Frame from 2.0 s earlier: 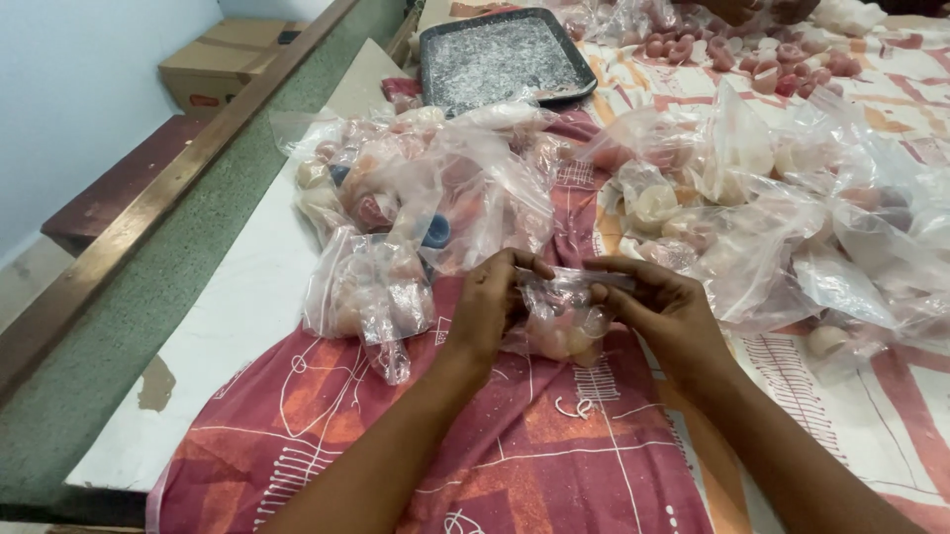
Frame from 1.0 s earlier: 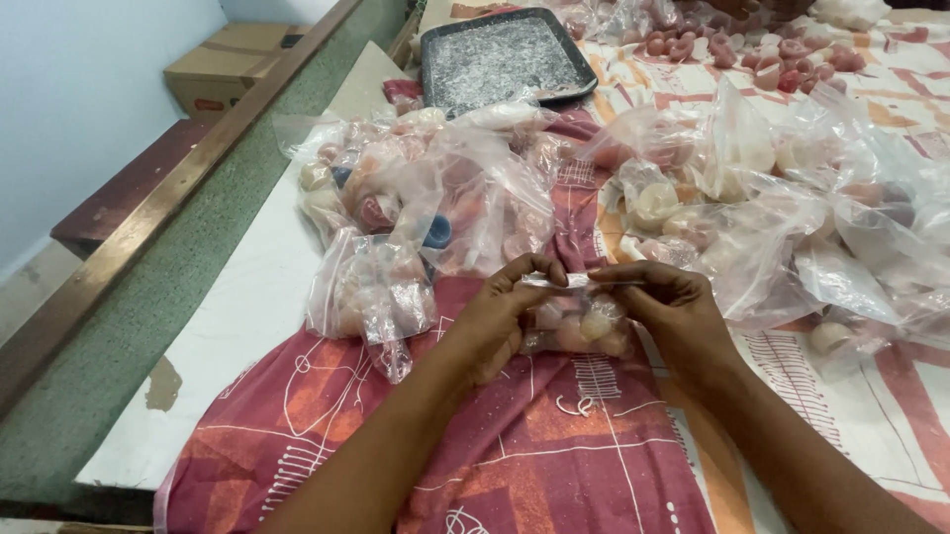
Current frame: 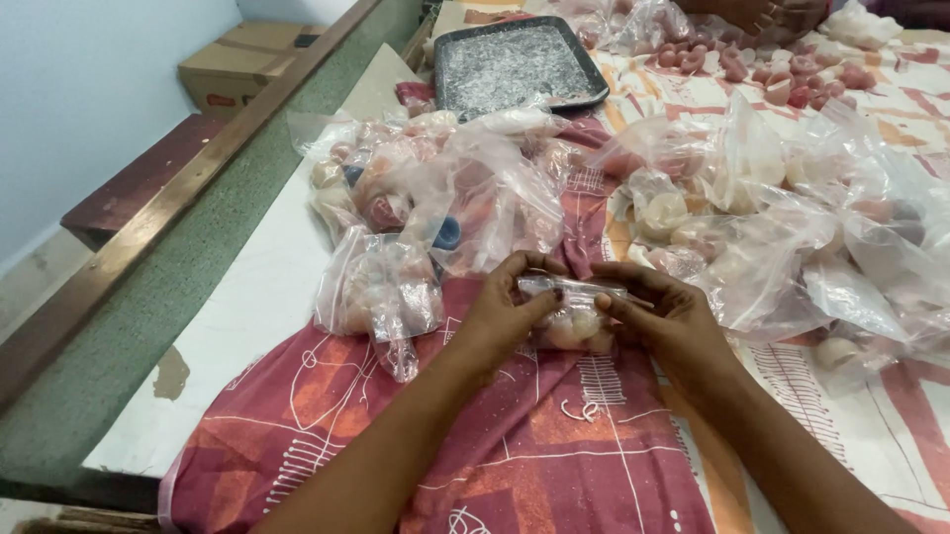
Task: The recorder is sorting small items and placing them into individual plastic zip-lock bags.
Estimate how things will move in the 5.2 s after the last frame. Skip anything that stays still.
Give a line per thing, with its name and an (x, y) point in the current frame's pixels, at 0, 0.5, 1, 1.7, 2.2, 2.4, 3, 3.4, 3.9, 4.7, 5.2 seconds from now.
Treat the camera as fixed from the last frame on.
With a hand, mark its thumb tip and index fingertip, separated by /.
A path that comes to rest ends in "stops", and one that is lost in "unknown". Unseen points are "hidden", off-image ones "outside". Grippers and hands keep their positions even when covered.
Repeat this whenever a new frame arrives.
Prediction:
small zip-lock bag of cream and pink items: (572, 313) (571, 308) (573, 307) (571, 304) (574, 307) (578, 313) (582, 322) (598, 315) (587, 320) outside outside
left hand: (562, 299)/(559, 273) (563, 296)/(567, 270) (564, 292)/(567, 268) (547, 281)/(549, 275) (550, 287)/(557, 273) (550, 271)/(575, 251) (584, 317)/(587, 253) (589, 324)/(595, 257) (570, 348)/(579, 293) outside outside
right hand: (608, 301)/(597, 271) (598, 308)/(578, 292) (607, 299)/(588, 302) (614, 294)/(591, 287) (620, 303)/(593, 285) (625, 305)/(600, 288) (607, 319)/(594, 321) (651, 289)/(617, 260) (642, 278)/(599, 288) outside outside

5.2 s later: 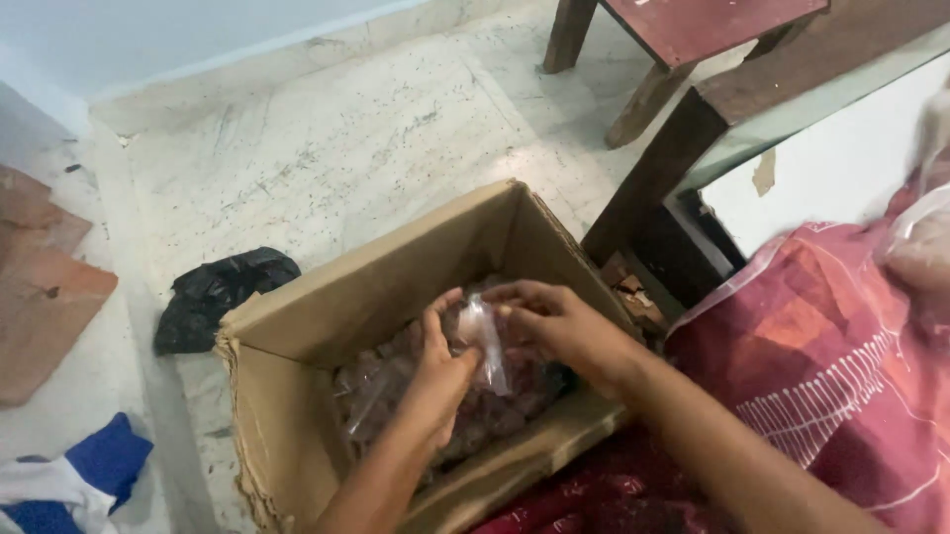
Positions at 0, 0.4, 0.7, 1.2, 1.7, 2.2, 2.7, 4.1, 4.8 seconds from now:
left hand: (482, 346)/(458, 295) (470, 342)/(482, 338) (463, 333)/(476, 338) (453, 294)/(458, 279) (785, 402)/(812, 387) outside outside outside outside
right hand: (501, 313)/(483, 304) (545, 349)/(525, 344) (546, 359)/(523, 356) (530, 321)/(509, 313) (926, 445)/(897, 405) outside outside outside outside

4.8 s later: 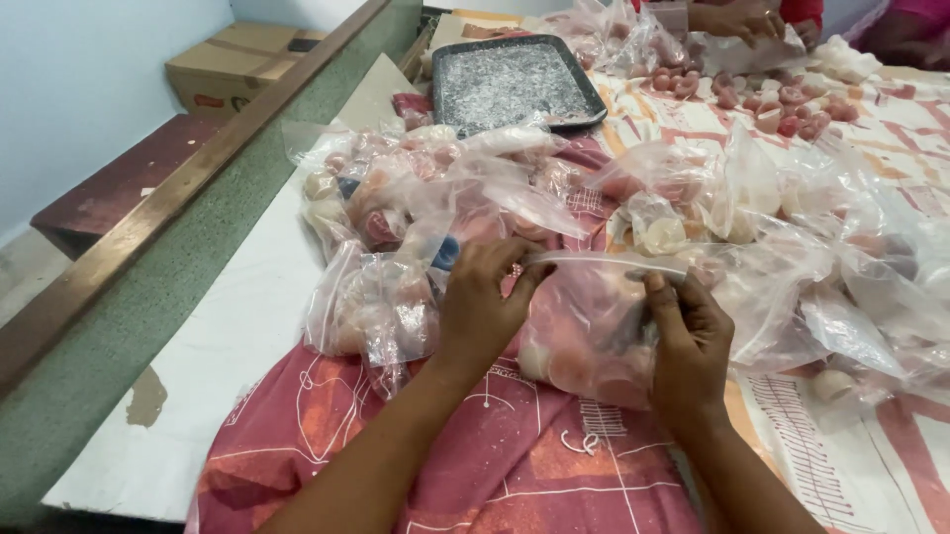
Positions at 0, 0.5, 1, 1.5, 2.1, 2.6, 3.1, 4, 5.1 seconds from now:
left hand: (552, 269)/(538, 256) (555, 258)/(551, 259) (573, 278)/(568, 260) (589, 304)/(588, 281) (589, 298)/(593, 276) (579, 290)/(563, 280) (574, 296)/(552, 288) (549, 258)/(544, 251) (565, 275)/(559, 265)
right hand: (658, 282)/(638, 282) (655, 282)/(641, 278) (654, 287)/(652, 275) (626, 302)/(623, 289) (621, 299)/(622, 285) (641, 292)/(627, 283) (648, 301)/(641, 289) (662, 293)/(648, 277) (633, 292)/(607, 283)

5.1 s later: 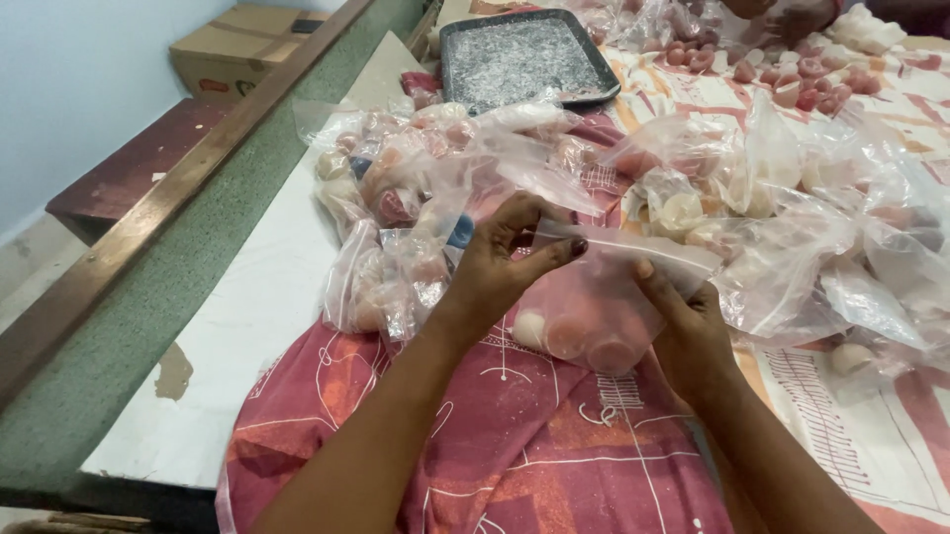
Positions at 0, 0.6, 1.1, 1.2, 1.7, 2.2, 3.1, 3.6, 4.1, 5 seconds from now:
zip-lock bag of pink cups and one white cup: (597, 303) (605, 301) (601, 262) (601, 262) (601, 262) (601, 262) (609, 286) (606, 285) (608, 277) (603, 295)
left hand: (575, 251)/(570, 240) (582, 263)/(582, 237) (559, 215)/(506, 153) (525, 196)/(454, 143) (547, 212)/(464, 151) (585, 267)/(577, 219) (583, 236)/(572, 218) (564, 230)/(560, 218) (580, 255)/(570, 217) (535, 243)/(556, 249)
right hand: (645, 267)/(617, 259) (651, 268)/(636, 260) (824, 240)/(862, 208) (845, 234)/(893, 203) (783, 233)/(868, 186) (642, 264)/(712, 195) (660, 262)/(644, 247) (645, 266)/(639, 229) (639, 272)/(626, 255) (673, 275)/(657, 266)

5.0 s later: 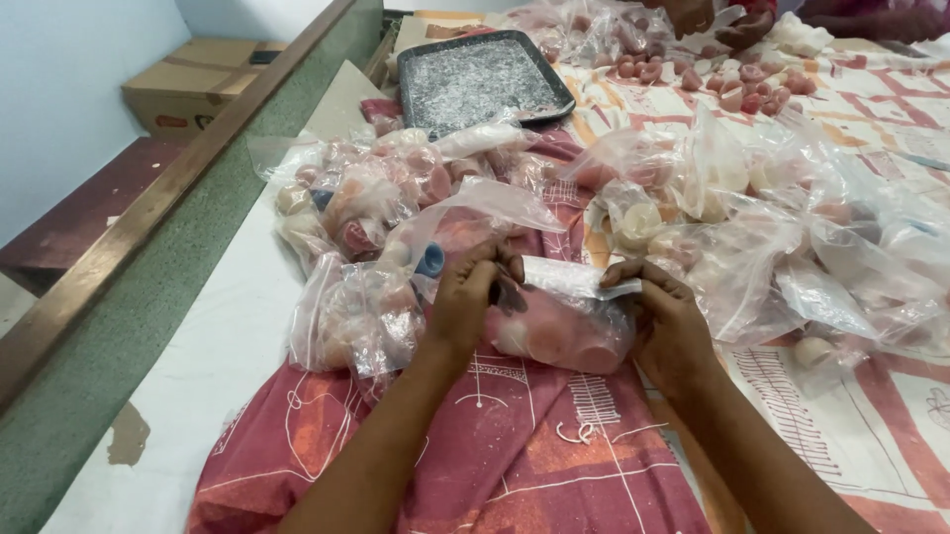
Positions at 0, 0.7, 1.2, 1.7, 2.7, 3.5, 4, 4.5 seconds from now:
zip-lock bag of pink cups and one white cup: (561, 316) (562, 307) (560, 312) (559, 313) (560, 294) (552, 304) (561, 303) (554, 298)
left hand: (497, 264)/(518, 269) (527, 282)/(520, 246) (523, 280)/(526, 264) (518, 276)/(522, 275) (495, 258)/(522, 268) (534, 287)/(524, 241) (538, 289)/(533, 266) (533, 284)/(527, 265)
right hand: (632, 286)/(617, 278) (602, 286)/(605, 254) (593, 296)/(573, 283) (593, 305)/(574, 286) (634, 288)/(584, 267) (592, 291)/(577, 271) (587, 296)/(575, 292) (599, 282)/(575, 274)

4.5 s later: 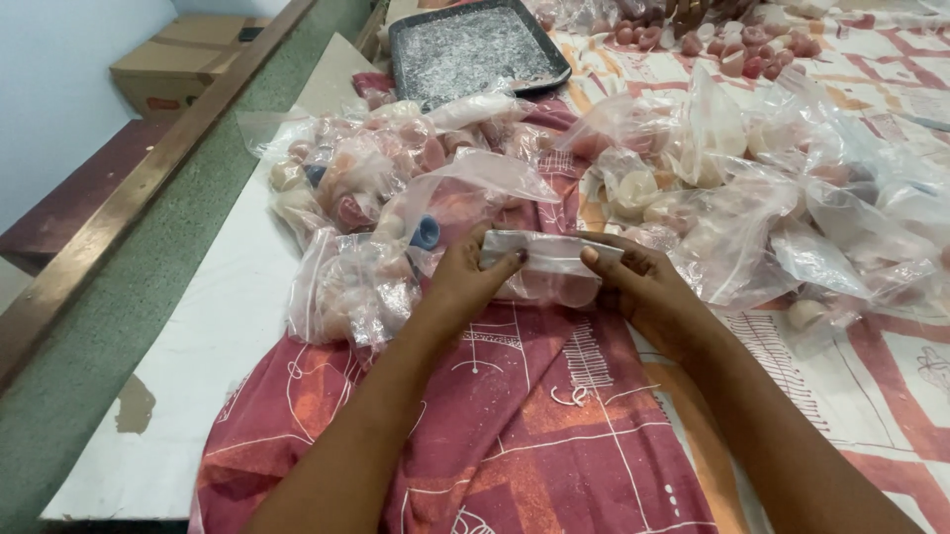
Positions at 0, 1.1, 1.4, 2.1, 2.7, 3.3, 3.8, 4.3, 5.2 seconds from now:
zip-lock bag of pink cups and one white cup: (545, 268) (544, 272) (534, 265) (555, 266) (548, 296) (420, 475) outside outside hidden
left hand: (527, 257)/(522, 238) (511, 254)/(525, 244) (488, 243)/(509, 245) (548, 290)/(532, 236) (510, 264)/(526, 245) (350, 474)/(421, 416) outside outside unknown
right hand: (594, 252)/(570, 245) (603, 262)/(580, 249) (592, 265)/(570, 247) (595, 251)/(590, 247) (599, 250)/(588, 235) (486, 271)/(417, 283) outside outside outside

